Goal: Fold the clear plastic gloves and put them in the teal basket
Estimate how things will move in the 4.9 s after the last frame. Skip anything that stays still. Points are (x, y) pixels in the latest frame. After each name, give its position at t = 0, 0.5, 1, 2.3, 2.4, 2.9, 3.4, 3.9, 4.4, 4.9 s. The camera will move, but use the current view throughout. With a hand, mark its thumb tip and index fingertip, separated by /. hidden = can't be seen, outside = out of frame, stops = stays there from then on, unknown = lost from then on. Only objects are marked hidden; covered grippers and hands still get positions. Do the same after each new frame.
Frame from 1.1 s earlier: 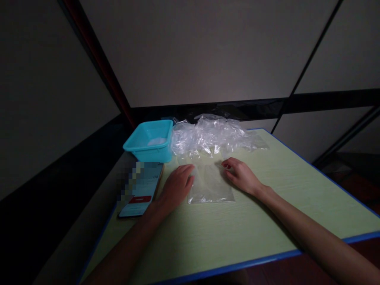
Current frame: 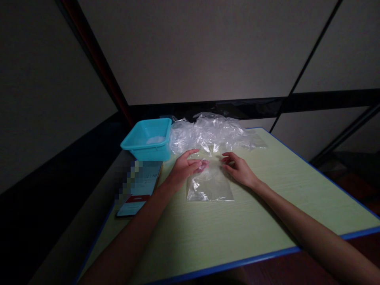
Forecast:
left hand: (204, 163)/(199, 152) (200, 160)/(196, 153) (195, 167)/(191, 156) (193, 174)/(199, 157) (191, 174)/(199, 159) (200, 185)/(201, 169) (204, 198)/(201, 169) (202, 208)/(198, 169) (211, 190)/(207, 168) (211, 196)/(209, 173)
right hand: (224, 167)/(221, 157) (224, 163)/(224, 153) (224, 165)/(226, 155) (226, 169)/(223, 156) (227, 170)/(223, 156) (216, 195)/(210, 171) (219, 204)/(212, 171) (220, 204)/(215, 169) (217, 198)/(211, 169) (214, 200)/(210, 173)

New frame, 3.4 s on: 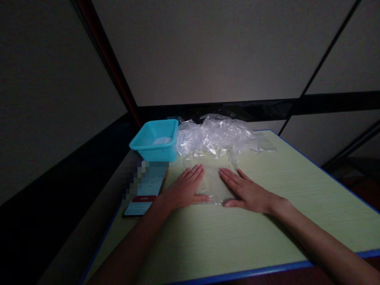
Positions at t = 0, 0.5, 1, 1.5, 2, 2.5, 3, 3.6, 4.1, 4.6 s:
left hand: (209, 200)/(206, 171) (208, 211)/(204, 170) (217, 192)/(214, 170) (217, 199)/(215, 175) (220, 214)/(213, 172) (215, 193)/(210, 172) (216, 198)/(210, 172) (209, 185)/(210, 172) (201, 206)/(206, 200) (202, 207)/(207, 201)
right hand: (225, 208)/(218, 174) (227, 208)/(221, 172) (223, 202)/(218, 172) (220, 203)/(216, 175) (221, 198)/(217, 173) (220, 205)/(217, 175) (223, 206)/(220, 173) (234, 196)/(227, 184) (240, 208)/(243, 211) (237, 204)/(236, 206)

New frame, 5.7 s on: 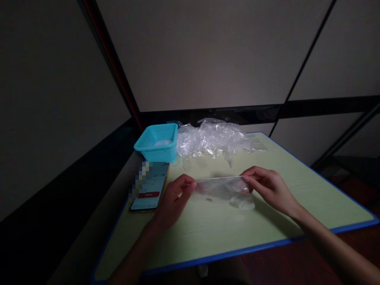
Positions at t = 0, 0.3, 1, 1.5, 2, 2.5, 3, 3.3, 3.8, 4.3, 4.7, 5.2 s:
clear plastic glove: (223, 191) (223, 202) (221, 202) (209, 201) (202, 202) (213, 193) (216, 191) (215, 192) (215, 190) (214, 191) (218, 190) (219, 191)
left hand: (195, 184)/(196, 191) (195, 177)/(192, 184) (197, 181)/(204, 174) (200, 172)/(211, 164) (175, 187)/(183, 182) (186, 191)/(193, 189) (232, 191)/(220, 171) (234, 195)/(219, 172) (222, 200)/(210, 174) (214, 203)/(203, 175) (222, 203)/(218, 174) (225, 213)/(219, 185)
right hand: (243, 179)/(241, 184) (238, 173)/(240, 178) (240, 180)/(230, 176) (239, 197)/(232, 198) (227, 205)/(204, 174) (231, 203)/(221, 170) (226, 202)/(218, 171) (230, 212)/(217, 173) (230, 213)/(218, 174) (230, 213)/(219, 172) (225, 204)/(219, 172) (224, 208)/(219, 174)

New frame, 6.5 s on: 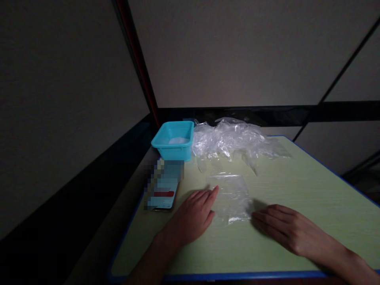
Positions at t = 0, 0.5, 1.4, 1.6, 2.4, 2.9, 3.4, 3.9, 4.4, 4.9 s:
clear plastic glove: (227, 199) (228, 198) (229, 197) (227, 197) (233, 200) (232, 197) (233, 198) (231, 188) stops
left hand: (211, 211)/(222, 190) (219, 216)/(222, 190) (219, 215)/(222, 190) (217, 213)/(220, 188) (211, 209)/(218, 185) (207, 200)/(214, 181) (208, 199)/(217, 185) (213, 185)/(218, 174) (214, 186)/(213, 170) (213, 188)/(213, 173)
right hand: (267, 230)/(253, 224) (270, 232)/(251, 226) (259, 208)/(250, 204) (255, 204)/(246, 201) (262, 208)/(250, 203) (261, 203)/(250, 200) (261, 203)/(251, 202) (248, 185)/(255, 189) (248, 182)/(247, 176) (249, 180)/(247, 174)

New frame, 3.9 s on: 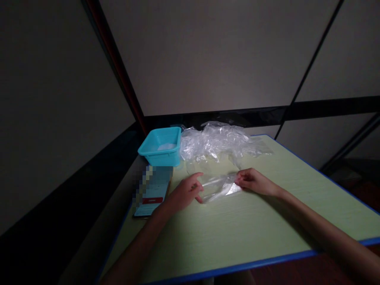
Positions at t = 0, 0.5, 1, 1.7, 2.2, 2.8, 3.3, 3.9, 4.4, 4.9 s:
left hand: (201, 187)/(205, 176) (202, 188)/(200, 173) (202, 190)/(201, 176) (197, 186)/(200, 182) (198, 187)/(201, 185) (239, 192)/(235, 175) (242, 196)/(224, 175) (225, 199)/(212, 179) (219, 205)/(210, 178) (202, 194)/(202, 174)
right hand: (234, 183)/(240, 187) (234, 181)/(233, 175) (234, 179)/(233, 174) (236, 179)/(232, 172) (235, 179)/(229, 172) (228, 191)/(221, 175) (226, 191)/(220, 176) (226, 191)/(222, 175) (230, 183)/(224, 171) (236, 175)/(229, 171)

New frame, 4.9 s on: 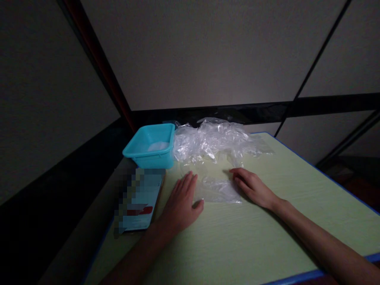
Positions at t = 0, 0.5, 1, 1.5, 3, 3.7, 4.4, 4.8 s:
clear plastic glove: (217, 191) (215, 197) (214, 193) (213, 193) hidden (210, 193) (206, 190) (204, 189)
left hand: (198, 200)/(199, 177) (195, 191)/(199, 176) (236, 242)/(237, 201) (247, 253)/(238, 205) (248, 262)/(238, 206) unknown
right hand: (236, 179)/(229, 174) (232, 193)/(224, 187) (233, 191)/(228, 187) (233, 186)/(228, 187) (210, 213)/(188, 195) (192, 191)/(180, 171) (187, 179)/(181, 159) (201, 206)/(190, 167)

